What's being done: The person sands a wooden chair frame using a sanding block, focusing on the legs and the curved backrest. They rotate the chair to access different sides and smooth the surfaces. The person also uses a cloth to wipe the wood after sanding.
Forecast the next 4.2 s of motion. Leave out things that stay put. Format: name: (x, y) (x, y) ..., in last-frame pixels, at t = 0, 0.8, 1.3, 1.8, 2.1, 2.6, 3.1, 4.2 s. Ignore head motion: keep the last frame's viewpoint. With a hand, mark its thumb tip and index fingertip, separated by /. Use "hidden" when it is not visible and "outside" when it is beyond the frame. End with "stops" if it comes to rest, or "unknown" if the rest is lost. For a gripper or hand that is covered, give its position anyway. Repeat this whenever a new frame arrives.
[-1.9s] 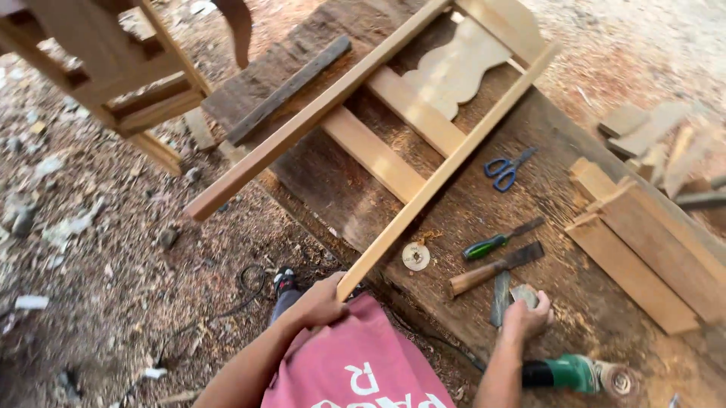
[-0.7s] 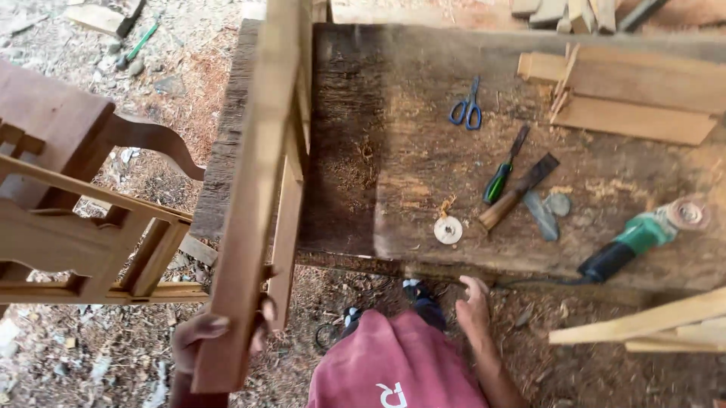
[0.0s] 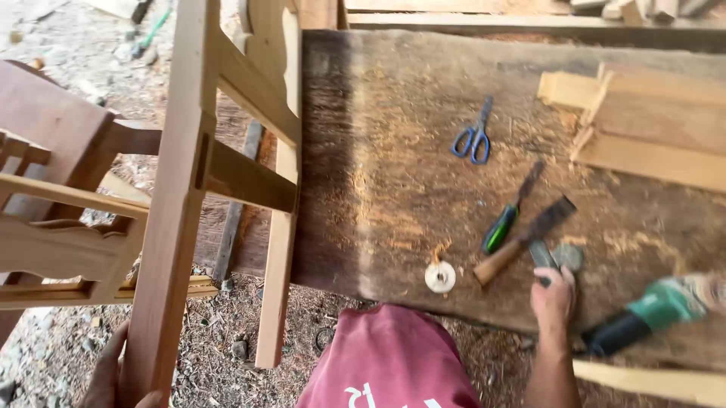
light wooden chair back frame with curved splat: (255, 96) (244, 83) (258, 125) (220, 97) (248, 123) (341, 169) (304, 179) (316, 189)
long gray folded sandpaper block: (543, 262) (565, 264) (571, 292) (548, 279) (550, 282) (560, 283) (547, 222) (465, 218)
left hand: (159, 396)/(125, 323) (197, 108)/(145, 66) (276, 82)/(270, 89) (154, 102)/(140, 59) (179, 133)/(155, 114) (287, 176)/(252, 123) (237, 177)/(241, 154) (227, 322)/(215, 318)
right hand: (540, 285)/(534, 272) (577, 285)/(548, 267) (567, 303)/(557, 291) (546, 293)/(536, 279) (542, 302)/(530, 283) (541, 313)/(541, 282) (535, 257)/(540, 215) (487, 236)/(465, 212)

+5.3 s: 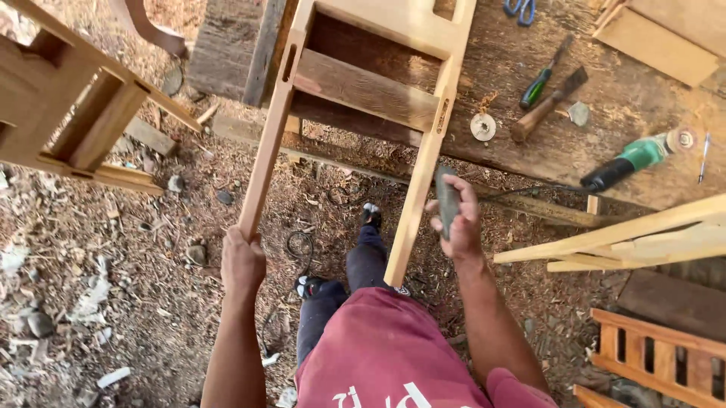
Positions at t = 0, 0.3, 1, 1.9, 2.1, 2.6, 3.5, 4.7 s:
long gray folded sandpaper block: (446, 202) (489, 209) outside outside outside outside outside outside
left hand: (259, 237)/(245, 238) (262, 233)/(246, 234) (244, 119)/(240, 131) outside outside outside outside outside
right hand: (465, 211)/(449, 182) (501, 201)/(499, 179) outside outside outside outside outside outside

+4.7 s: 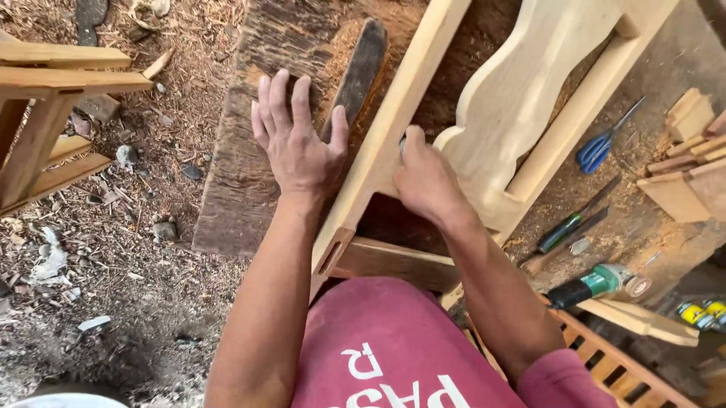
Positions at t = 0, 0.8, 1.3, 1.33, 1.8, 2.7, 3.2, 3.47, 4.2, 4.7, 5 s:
long gray folded sandpaper block: (404, 147) (410, 155) (413, 152) (417, 153) (410, 153) (430, 164) (425, 151) (426, 146) (464, 207) (469, 199) (399, 178)
right hand: (405, 162)/(407, 152) (420, 164)/(416, 170) (422, 174)/(421, 170) (430, 176)/(422, 171) (422, 172)/(417, 167) (443, 187)/(424, 168) (433, 180)/(432, 180) (431, 185)/(428, 181) (486, 238)/(456, 178) (480, 217)/(462, 201) (418, 202)/(393, 182)

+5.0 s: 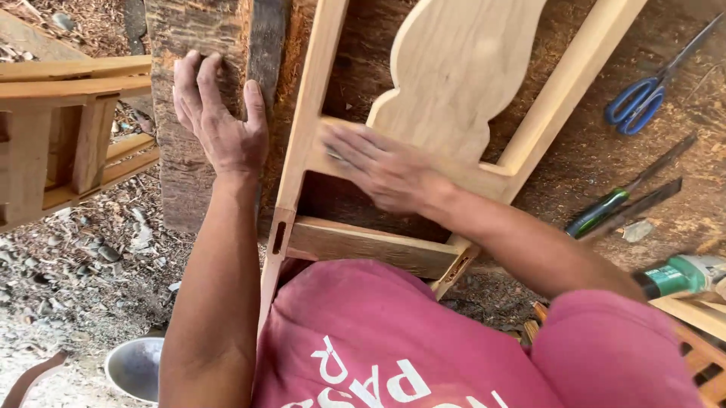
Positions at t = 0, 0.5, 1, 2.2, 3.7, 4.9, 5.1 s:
long gray folded sandpaper block: (336, 152) (417, 180) (451, 181) hidden (503, 159) (493, 156) (496, 167)
left hand: (253, 89)/(220, 61) (258, 90)/(228, 61) (257, 88)/(230, 60) (271, 90)/(244, 65) (453, 124)/(450, 72) stops
right hand: (363, 178)/(328, 157) (436, 202)/(405, 177) (461, 211)/(433, 186) (451, 243)/(437, 179) (501, 204)/(501, 150) (482, 210)/(486, 164) (483, 214)/(475, 176)

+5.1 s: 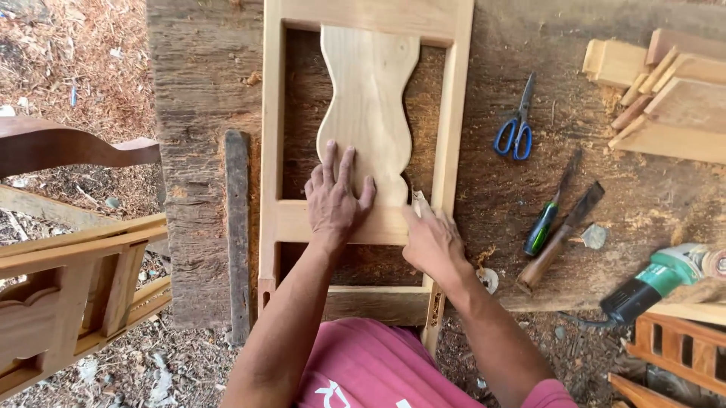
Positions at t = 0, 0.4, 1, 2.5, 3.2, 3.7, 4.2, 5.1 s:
long gray folded sandpaper block: (419, 203) (416, 207) (414, 194) (440, 190) (421, 197) (435, 191) (439, 195) (441, 204)
right hand: (423, 241)/(407, 214) (411, 244)/(407, 225) (402, 224)/(406, 202) (464, 206)/(432, 186) (435, 206)/(427, 192) (441, 209)/(422, 198) (443, 207)/(419, 187) (458, 226)/(431, 198)

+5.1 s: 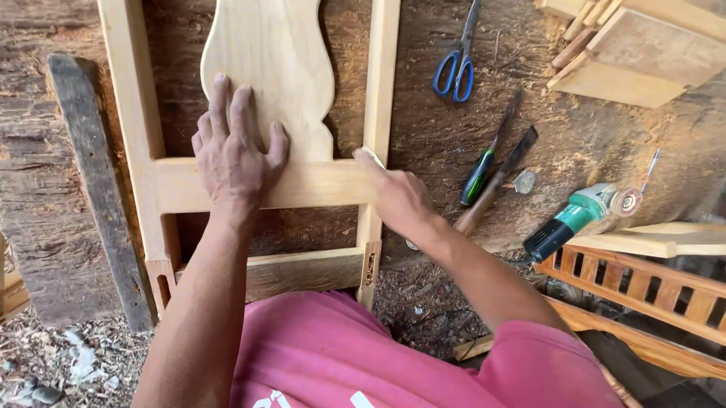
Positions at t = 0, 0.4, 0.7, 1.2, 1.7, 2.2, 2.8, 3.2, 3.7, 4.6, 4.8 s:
long gray folded sandpaper block: (372, 159) (366, 154) (346, 160) (338, 162) (337, 164) (343, 153) (378, 170) (349, 162) (344, 156) (341, 151) (336, 131)
right hand: (391, 184)/(361, 151) (370, 165)/(344, 148) (368, 161)/(344, 162) (371, 176)/(333, 174) (360, 180)/(337, 175) (354, 167)/(340, 155) (383, 174)/(358, 140) (371, 175)/(340, 156) (365, 174)/(343, 160) (351, 195)/(346, 138) (334, 170)/(335, 127)

